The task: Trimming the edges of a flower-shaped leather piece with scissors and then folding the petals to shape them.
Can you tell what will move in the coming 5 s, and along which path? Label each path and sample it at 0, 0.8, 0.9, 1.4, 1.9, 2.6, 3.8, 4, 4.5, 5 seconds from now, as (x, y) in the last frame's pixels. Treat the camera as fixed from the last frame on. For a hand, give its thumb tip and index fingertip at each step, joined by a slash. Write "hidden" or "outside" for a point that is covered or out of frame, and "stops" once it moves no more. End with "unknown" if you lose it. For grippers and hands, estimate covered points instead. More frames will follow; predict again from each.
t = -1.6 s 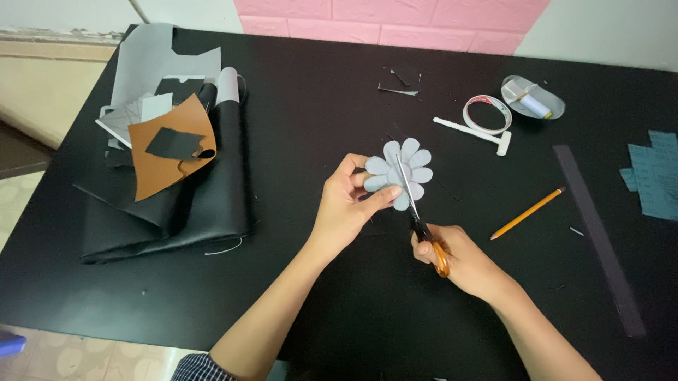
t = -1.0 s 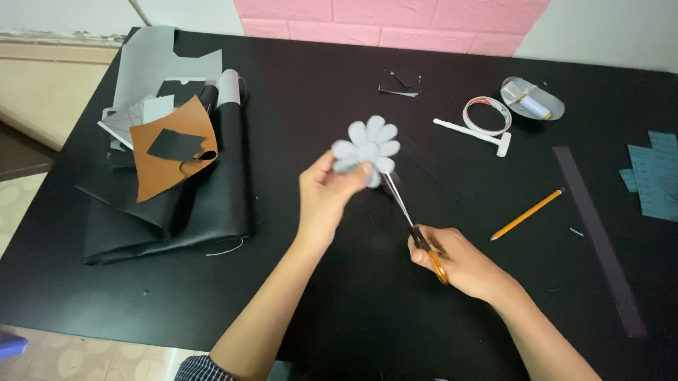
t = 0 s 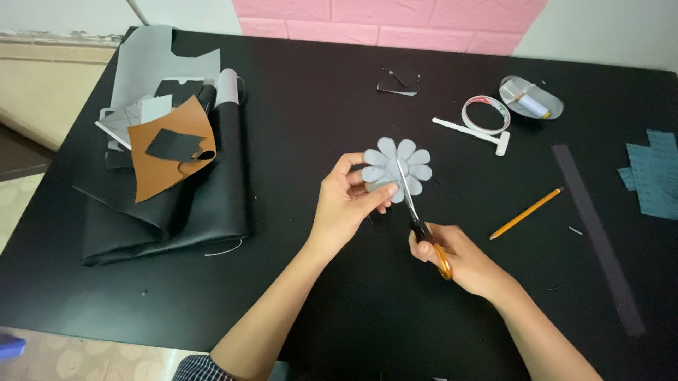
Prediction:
gray flower-shaped leather piece: (396, 169) (402, 174) (402, 175) (400, 175) (389, 163) (397, 173) (396, 171) (396, 170) (358, 147) (368, 154)
left hand: (394, 191)/(378, 162) (399, 199)/(393, 182) (400, 198)/(392, 182) (400, 197)/(393, 182) (391, 184)/(382, 165) (396, 193)/(390, 176) (401, 194)/(393, 167) (402, 194)/(394, 167) (365, 164)/(361, 153) (378, 171)/(370, 160)

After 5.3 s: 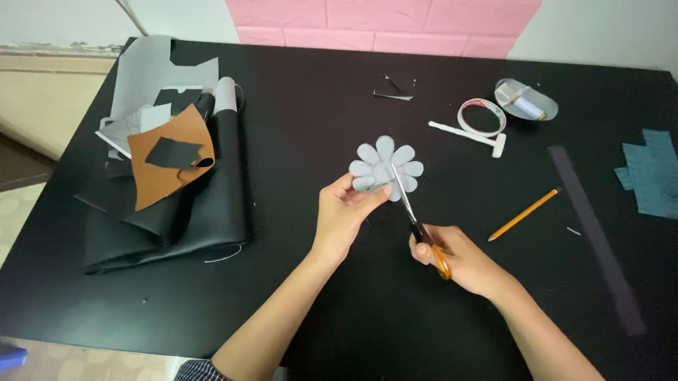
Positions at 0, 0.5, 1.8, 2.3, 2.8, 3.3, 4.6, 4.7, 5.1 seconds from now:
gray flower-shaped leather piece: (386, 170) (390, 174) (388, 174) (387, 173) (355, 154) (371, 167) (368, 161) (373, 165) (387, 175)
left hand: (394, 190)/(384, 173) (398, 193)/(388, 174) (396, 193)/(386, 173) (391, 188)/(383, 172) (362, 167)/(353, 151) (375, 180)/(368, 166) (380, 179)/(368, 166) (383, 183)/(370, 172) (393, 193)/(370, 174)

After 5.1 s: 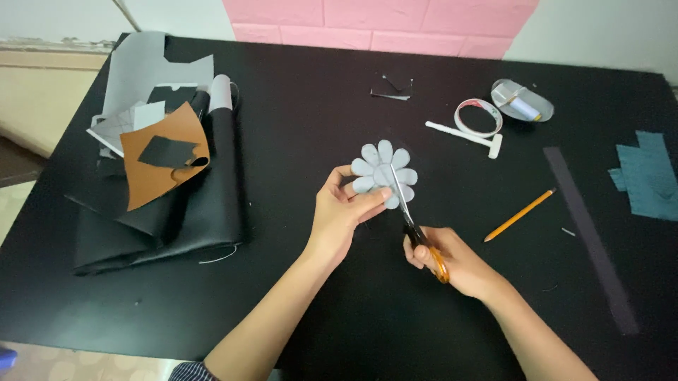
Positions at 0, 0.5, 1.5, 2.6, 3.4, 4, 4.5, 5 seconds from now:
gray flower-shaped leather piece: (383, 175) (389, 174) (384, 173) (343, 148) (364, 159) (390, 169) stops
left hand: (390, 192)/(367, 173) (393, 194)/(373, 171) (391, 191)/(369, 172) (350, 164)/(342, 156) (363, 171)/(359, 161) (388, 190)/(381, 180) stops

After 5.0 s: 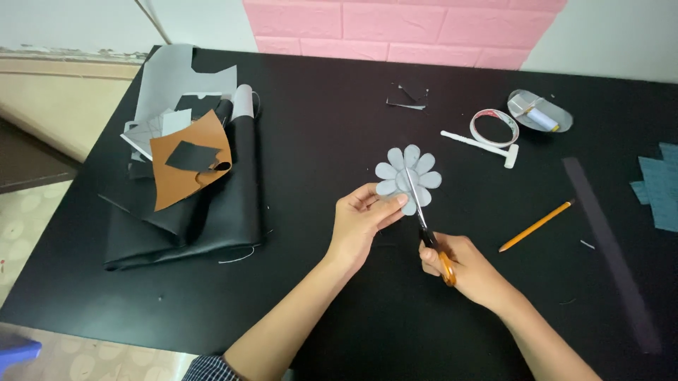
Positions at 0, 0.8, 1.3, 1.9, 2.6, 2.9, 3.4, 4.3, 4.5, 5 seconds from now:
gray flower-shaped leather piece: (408, 180) (407, 180) (407, 180) (407, 180) (368, 166) (403, 183) (413, 188) (409, 185) (409, 185) (401, 184)
left hand: (407, 198)/(400, 189) (407, 199)/(400, 190) (406, 200)/(401, 191) (406, 199)/(400, 189) (373, 180)/(366, 164) (400, 195)/(393, 180) (410, 205)/(404, 189) (408, 200)/(402, 186) stops

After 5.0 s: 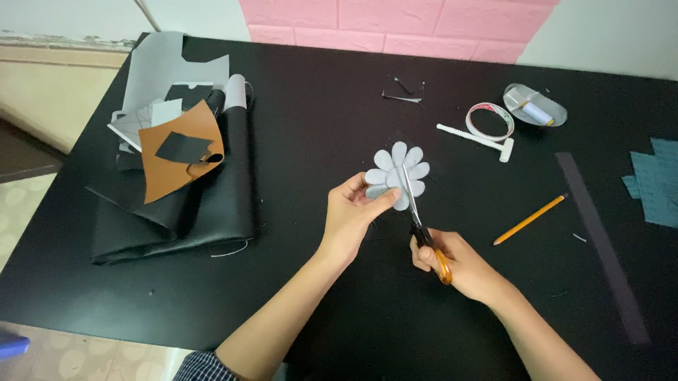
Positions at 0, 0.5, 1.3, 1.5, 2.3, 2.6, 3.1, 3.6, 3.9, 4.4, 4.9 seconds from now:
gray flower-shaped leather piece: (397, 177) (399, 177) (398, 176) (399, 176) (398, 172) (376, 154) (377, 159) (405, 177) stops
left hand: (403, 192)/(393, 179) (405, 194)/(394, 179) (404, 192)/(395, 177) (404, 192)/(394, 177) (405, 189)/(394, 172) (378, 173)/(375, 159) (385, 177)/(380, 166) (408, 194)/(403, 181) (406, 195)/(401, 181) (406, 194)/(399, 185) (405, 198)/(399, 189)
right hand: (405, 243)/(412, 264) (405, 245)/(418, 265) (407, 250)/(423, 267) (407, 249)/(423, 266) (406, 247)/(422, 268) (407, 245)/(424, 269) stops

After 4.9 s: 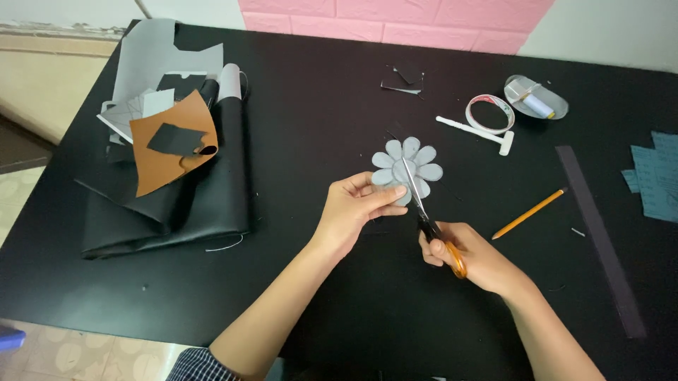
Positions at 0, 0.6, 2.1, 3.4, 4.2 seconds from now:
gray flower-shaped leather piece: (406, 170) (405, 168) (365, 145) (416, 201) (372, 146)
orange-handled scissors: (425, 218) (425, 217) (432, 207) (485, 200) (434, 213)
left hand: (403, 192)/(397, 183) (403, 189)/(399, 177) (370, 162)/(360, 159) (422, 211)/(416, 193) (378, 165)/(377, 165)
right hand: (416, 235)/(425, 262) (415, 235)/(427, 264) (418, 223)/(421, 248) (432, 206)/(440, 210) (425, 223)/(413, 251)

